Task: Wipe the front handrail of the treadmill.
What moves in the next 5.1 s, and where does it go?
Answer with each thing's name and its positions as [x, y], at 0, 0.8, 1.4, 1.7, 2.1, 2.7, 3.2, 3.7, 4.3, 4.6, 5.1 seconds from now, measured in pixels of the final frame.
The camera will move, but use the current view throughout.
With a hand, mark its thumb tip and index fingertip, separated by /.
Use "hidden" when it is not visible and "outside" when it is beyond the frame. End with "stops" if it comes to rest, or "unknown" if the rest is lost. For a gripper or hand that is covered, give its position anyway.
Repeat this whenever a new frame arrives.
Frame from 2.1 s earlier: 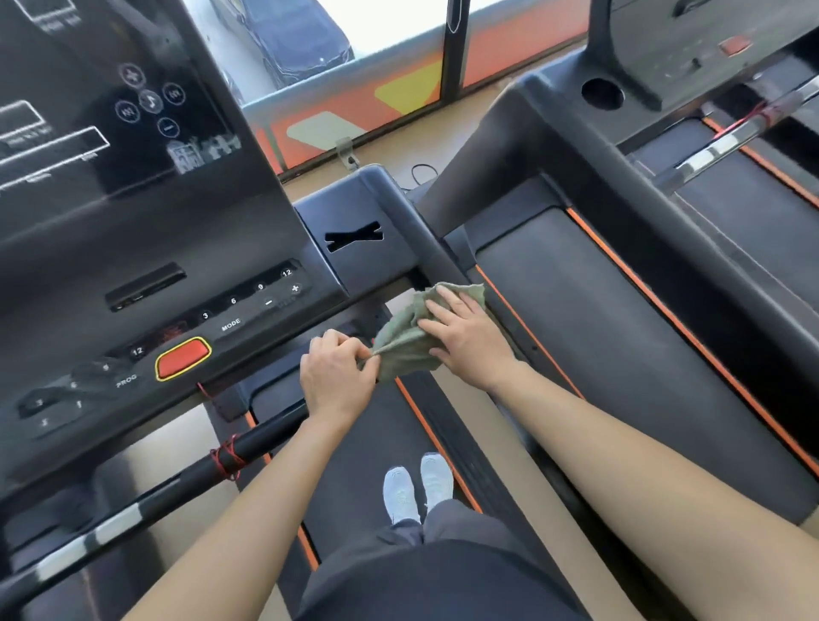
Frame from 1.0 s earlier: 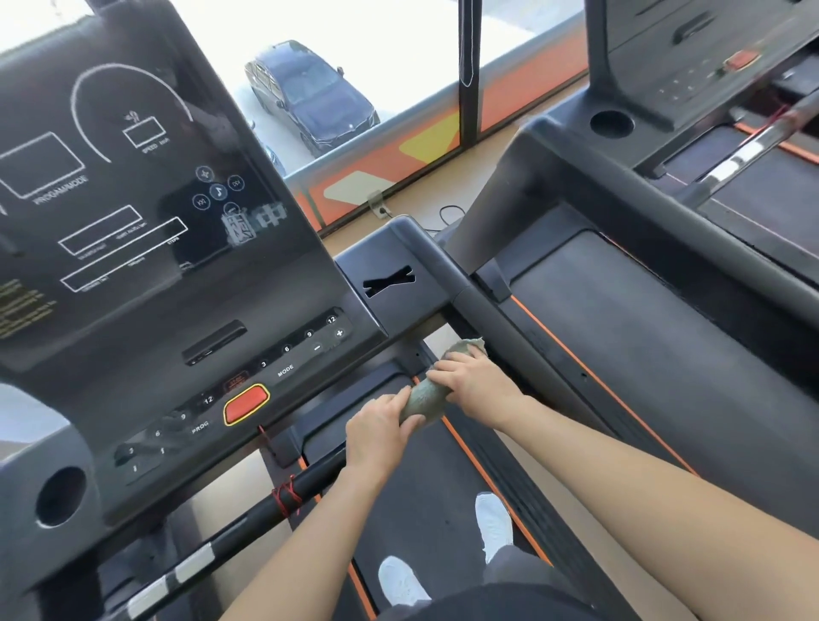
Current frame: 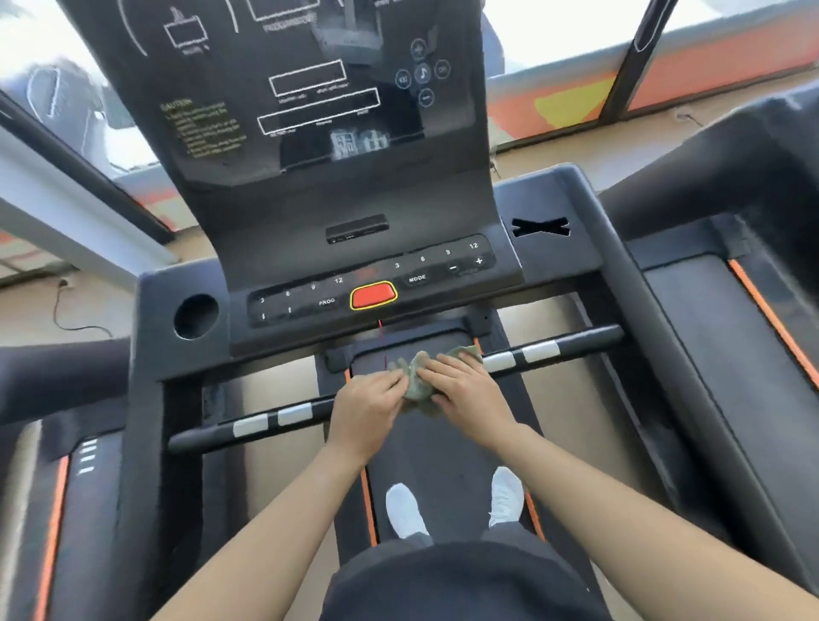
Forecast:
green cleaning cloth: [420, 380] [244, 434] [177, 450] [151, 402] [159, 324] [184, 266] [181, 315] [147, 333] [128, 388] [117, 466] outside
left hand: [400, 390]/[403, 379] [205, 455]/[216, 435] [130, 480]/[132, 464] [96, 427]/[101, 400] [138, 414]/[125, 408] [139, 410]/[128, 409] [136, 409]/[126, 408] [136, 410]/[124, 407] [110, 436]/[98, 427] [143, 494]/[130, 494] outside
right hand: [439, 405]/[424, 374] [304, 436]/[272, 422] [234, 448]/[199, 443] [186, 368]/[166, 372] [171, 360]/[163, 360] [194, 301]/[175, 287] [187, 348]/[179, 342] [165, 367]/[136, 359] [156, 408]/[105, 398] [156, 483]/[90, 473] outside

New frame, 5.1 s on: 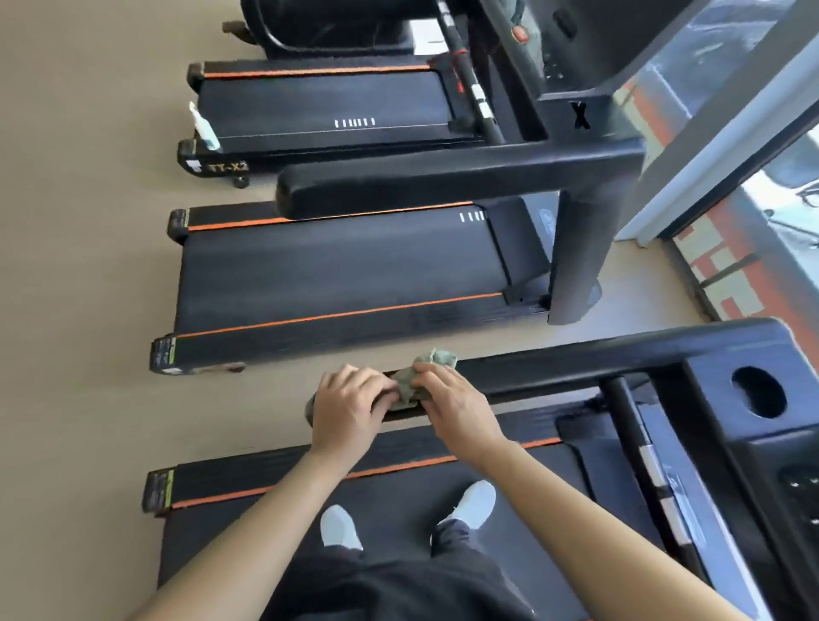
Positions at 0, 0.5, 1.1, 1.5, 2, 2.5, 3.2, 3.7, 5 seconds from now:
green cleaning cloth: [417, 378] [319, 398] [179, 451] outside outside outside outside outside [169, 45]
left hand: [394, 392]/[389, 390] [295, 422]/[296, 416] [121, 461]/[119, 462] outside outside outside outside outside [155, 37]/[159, 41]
right hand: [430, 404]/[417, 385] [331, 415]/[318, 408] [184, 426]/[180, 438] outside outside outside outside outside [176, 56]/[176, 57]

